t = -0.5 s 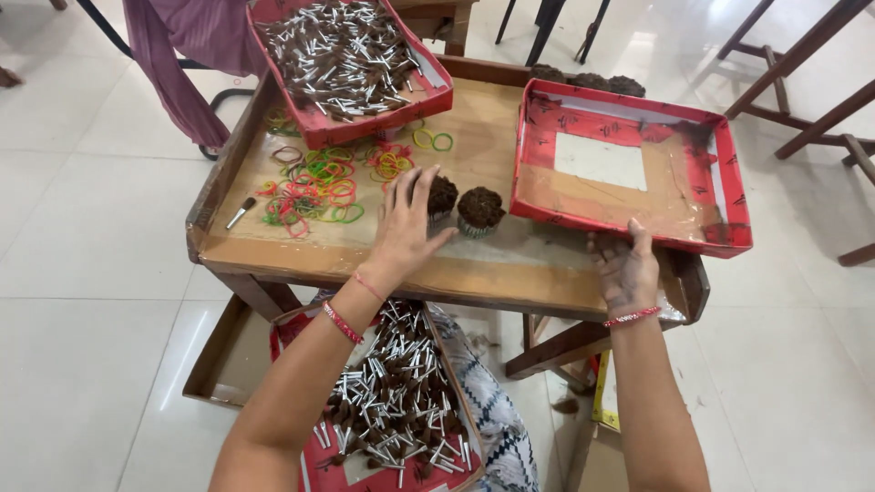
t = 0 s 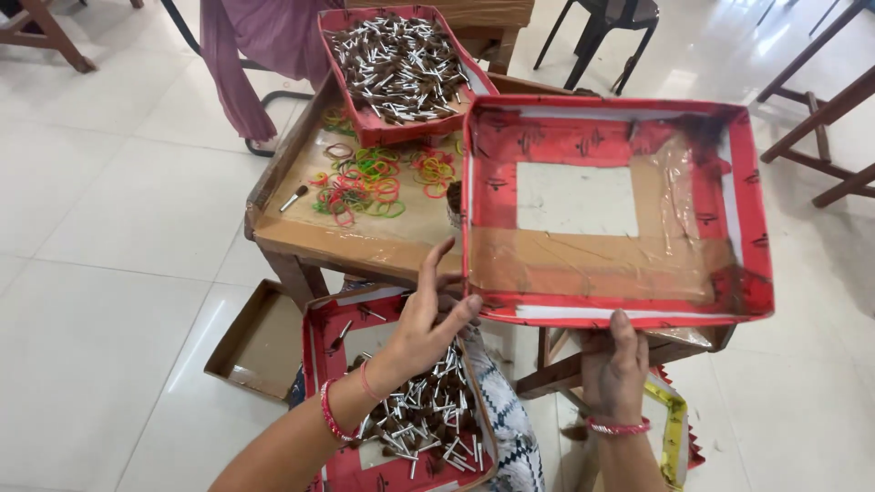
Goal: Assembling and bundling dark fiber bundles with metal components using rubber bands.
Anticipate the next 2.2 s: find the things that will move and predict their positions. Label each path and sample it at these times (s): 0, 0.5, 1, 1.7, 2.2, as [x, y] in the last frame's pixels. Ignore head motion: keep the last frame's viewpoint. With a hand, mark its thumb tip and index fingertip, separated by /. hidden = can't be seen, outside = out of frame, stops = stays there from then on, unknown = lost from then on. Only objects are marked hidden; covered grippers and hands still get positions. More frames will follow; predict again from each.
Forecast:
empty red cardboard tray: [612, 209] [393, 57] [409, 69] [409, 69] hidden
left hand: [474, 299]/[447, 240] [303, 122]/[287, 100] [401, 171]/[375, 135] [474, 290]/[486, 259] [317, 400]/[302, 374]
right hand: [624, 317]/[620, 312] [496, 273]/[497, 251] [549, 247]/[565, 228] [549, 295]/[560, 271] [480, 416]/[484, 385]

